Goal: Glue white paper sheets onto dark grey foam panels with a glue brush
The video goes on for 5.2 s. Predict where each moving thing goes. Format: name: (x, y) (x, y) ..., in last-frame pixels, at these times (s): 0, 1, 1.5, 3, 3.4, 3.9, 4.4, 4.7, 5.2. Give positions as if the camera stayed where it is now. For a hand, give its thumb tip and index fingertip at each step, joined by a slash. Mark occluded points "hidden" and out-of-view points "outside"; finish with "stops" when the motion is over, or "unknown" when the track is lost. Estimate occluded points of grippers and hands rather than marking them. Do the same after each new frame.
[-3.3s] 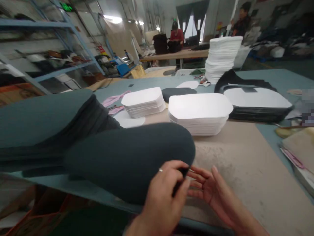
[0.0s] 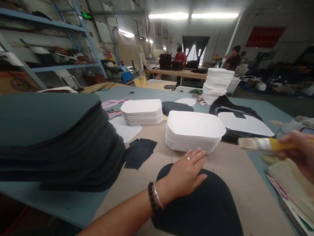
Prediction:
yellow-handled glue brush: hidden (182, 103) (185, 101) (233, 127) (189, 121) (239, 127) (232, 110) (267, 121) (285, 139)
left hand: (205, 178)/(207, 160) (205, 156)/(205, 140) (206, 158)/(205, 140) (204, 147)/(206, 135) (191, 108)/(191, 117) (196, 124)/(198, 124) (197, 128)/(195, 131) (212, 125)/(207, 126) (220, 139)/(218, 128)

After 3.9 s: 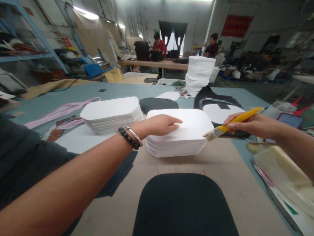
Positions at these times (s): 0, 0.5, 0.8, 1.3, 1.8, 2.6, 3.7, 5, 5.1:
yellow-handled glue brush: (230, 125) (220, 104) (263, 118) (281, 136) (265, 141) (245, 133) (212, 112) (267, 175) (281, 186)
white paper sheet: (182, 123) (182, 123) (182, 123) (182, 123) (180, 120) (183, 122) (173, 120) (178, 152) (190, 187)
left hand: (180, 127)/(183, 125) (182, 130)/(181, 134) (199, 124)/(194, 125) (209, 139)/(205, 126) (203, 140)/(203, 129) (199, 131)/(203, 129) (189, 108)/(188, 108) (101, 168)/(126, 137) (125, 203)/(120, 191)
right hand: (229, 127)/(225, 127) (213, 101)/(213, 102) (251, 115)/(249, 116) (267, 131)/(258, 134) (256, 137)/(248, 142) (232, 138)/(232, 137) (204, 125)/(202, 120) (251, 173)/(260, 167) (252, 187)/(264, 183)

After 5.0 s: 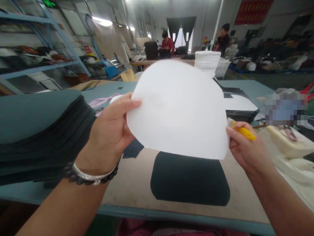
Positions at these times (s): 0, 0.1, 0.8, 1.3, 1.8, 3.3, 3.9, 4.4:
yellow-handled glue brush: (239, 130) (250, 139) (237, 172) (235, 171) (231, 169) (234, 168) (231, 167) (202, 161)
white paper sheet: (178, 111) (186, 135) (189, 175) stops
left hand: (143, 102)/(151, 94) (149, 132)/(146, 130) (157, 171)/(155, 180) (157, 172)/(154, 180) (157, 173)/(153, 181) (156, 174)/(152, 178) (187, 173)/(185, 157) (186, 173)/(183, 156)
right hand: (227, 128)/(237, 128) (231, 141)/(241, 140) (222, 177)/(227, 180) (221, 178)/(225, 180) (221, 176)/(223, 177) (223, 177)/(224, 173) (222, 176)/(216, 171) (192, 170)/(195, 168)

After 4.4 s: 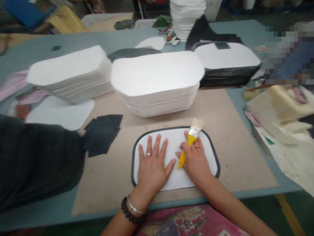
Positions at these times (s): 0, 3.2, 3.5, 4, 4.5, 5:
yellow-handled glue brush: (190, 141) (203, 147) (201, 145) (191, 127) (192, 124) (222, 136)
small dark fabric patch: hidden (175, 156) (177, 159) (175, 137) (174, 136) (175, 140)
left hand: (173, 159)/(168, 141) (171, 159)/(170, 162) (172, 158)/(169, 162) (167, 136)/(166, 140) (167, 136)/(163, 134) (116, 154)/(115, 166)
right hand: (180, 153)/(183, 151) (187, 155)/(195, 150) (186, 154)/(191, 152) (182, 135)/(183, 133) (181, 134)/(181, 132) (202, 148)/(207, 145)

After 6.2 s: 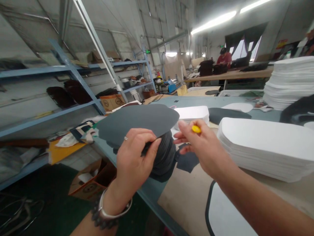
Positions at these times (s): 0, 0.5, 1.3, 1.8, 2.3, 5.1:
yellow-handled glue brush: (195, 128) (269, 141) outside outside outside outside
dark grey foam panel: (137, 123) (193, 153) (274, 228) (273, 232) (272, 230) (273, 199)
left hand: (155, 141)/(154, 142) (162, 156)/(169, 152) (224, 200)/(217, 201) (213, 197)/(206, 203) (215, 196)/(209, 203) (286, 169)/(284, 148)
right hand: (176, 123)/(184, 129) (240, 144)/(253, 141) outside outside outside outside

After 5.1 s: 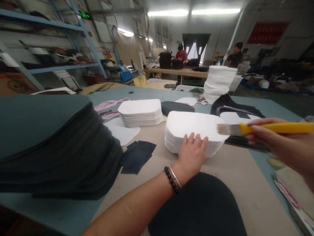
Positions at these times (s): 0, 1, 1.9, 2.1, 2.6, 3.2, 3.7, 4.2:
yellow-handled glue brush: (255, 129) (187, 98) (230, 107) (235, 117) (191, 124) (251, 120) (239, 120) (277, 133)
left hand: (208, 154)/(208, 138) (208, 153)/(206, 139) (208, 157)/(207, 140) (208, 157)/(208, 140) (197, 106)/(194, 121) (201, 134)/(198, 133) (202, 140)/(198, 132) (199, 133)/(198, 132)
right hand: (234, 125)/(232, 121) (180, 99)/(182, 98) (225, 108)/(227, 110) (231, 119)/(233, 122) (188, 126)/(187, 126) (246, 119)/(245, 122) (236, 120)/(236, 123) (260, 129)/(254, 129)

